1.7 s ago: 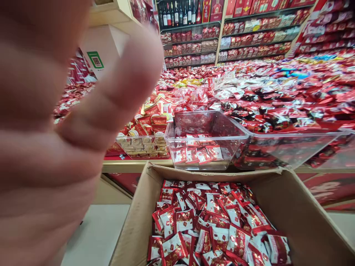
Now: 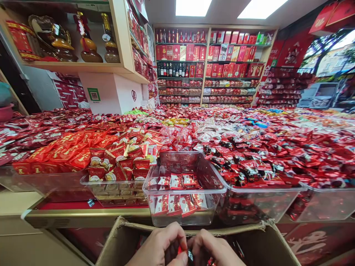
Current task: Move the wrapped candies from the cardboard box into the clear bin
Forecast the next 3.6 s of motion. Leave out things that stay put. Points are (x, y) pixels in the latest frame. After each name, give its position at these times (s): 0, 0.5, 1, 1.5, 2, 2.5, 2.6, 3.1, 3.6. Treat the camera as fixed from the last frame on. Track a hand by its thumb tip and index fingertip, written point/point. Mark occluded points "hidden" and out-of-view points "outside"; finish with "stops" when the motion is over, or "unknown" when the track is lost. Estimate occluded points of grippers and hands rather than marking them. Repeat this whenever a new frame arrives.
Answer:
red and black wrapped candy: (187, 256) (189, 232) (204, 216) (244, 152) hidden hidden hidden hidden hidden
red and white candy packet: hidden hidden hidden hidden hidden hidden hidden (193, 241) (190, 251)
left hand: (187, 259)/(183, 255) (181, 222)/(182, 212) (176, 217)/(179, 217) (184, 236)/(187, 237) (185, 242)/(190, 243) outside outside (196, 257)/(195, 252) (186, 237)/(185, 217)
right hand: outside/(199, 260) (198, 240)/(206, 244) (219, 224)/(221, 224) (243, 150)/(246, 152) (200, 258)/(199, 264) outside outside (206, 242)/(205, 228) outside

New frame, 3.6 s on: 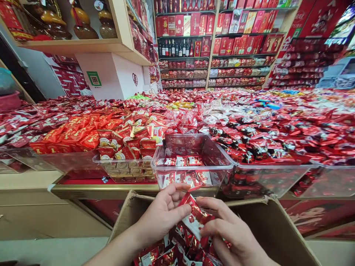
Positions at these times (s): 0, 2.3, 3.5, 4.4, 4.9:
red and white candy packet: (194, 216) (169, 160) stops
left hand: (191, 204)/(190, 189) (191, 216)/(199, 215) (188, 237)/(198, 190) (189, 258)/(197, 193) (191, 262)/(199, 195)
right hand: (214, 232)/(201, 237) (172, 161)/(174, 162) (199, 209)/(192, 204) (199, 214)/(200, 218) (203, 211)/(203, 221)

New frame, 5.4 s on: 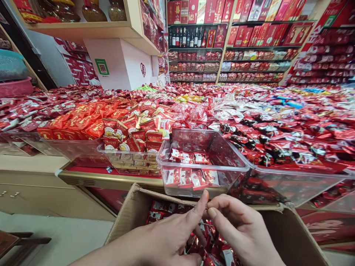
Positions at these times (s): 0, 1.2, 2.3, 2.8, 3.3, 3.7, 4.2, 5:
left hand: (196, 265)/(206, 193) outside/(210, 199) (197, 208)/(203, 195) (196, 208)/(198, 191) (200, 217)/(203, 208) (199, 213)/(202, 211) (196, 212)/(202, 214) (197, 210)/(200, 218)
right hand: (211, 209)/(209, 216) (212, 218)/(218, 229) unknown

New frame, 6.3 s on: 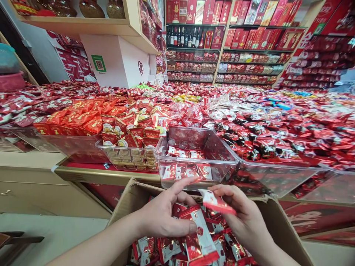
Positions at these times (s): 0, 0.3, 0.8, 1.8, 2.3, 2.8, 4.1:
red and white candy packet: (216, 202) (213, 204) (241, 170) (199, 158) (189, 156) (190, 155) (193, 153)
red and white candy packet: (199, 235) (200, 240) (192, 230) hidden hidden (193, 219) (195, 198)
left hand: (195, 232)/(196, 181) (199, 247)/(212, 209) (194, 248)/(198, 220) unknown
right hand: (216, 200)/(213, 197) (223, 193)/(215, 181) (244, 180)/(254, 168) unknown

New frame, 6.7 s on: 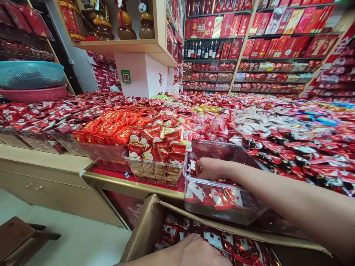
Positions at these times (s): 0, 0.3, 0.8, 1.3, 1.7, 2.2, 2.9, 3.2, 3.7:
red and white candy packet: (193, 168) (194, 169) (200, 167) stops
red and white candy packet: hidden hidden hidden hidden (211, 247) (226, 232) (267, 226) (259, 214) (250, 207)
right hand: (200, 183)/(199, 179) (195, 195)/(199, 187) (204, 170)/(208, 169) unknown

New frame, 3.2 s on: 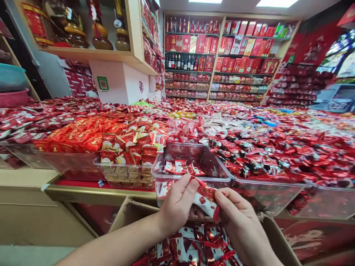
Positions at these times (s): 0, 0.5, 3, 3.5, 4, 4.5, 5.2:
red and white candy packet: (204, 198) (196, 193) (213, 170) stops
red and white candy packet: hidden hidden hidden (203, 243) (227, 247) (233, 242) (230, 237)
left hand: (198, 181)/(200, 192) (190, 183)/(188, 169) outside (207, 213)/(207, 202) (199, 207)/(207, 189) (203, 214)/(215, 193) (212, 212)/(217, 211)
right hand: (217, 193)/(212, 199) (210, 215)/(203, 197) (203, 245)/(203, 253) (203, 236)/(197, 220) (214, 223)/(212, 220) (220, 204)/(217, 214) (219, 205)/(225, 219)

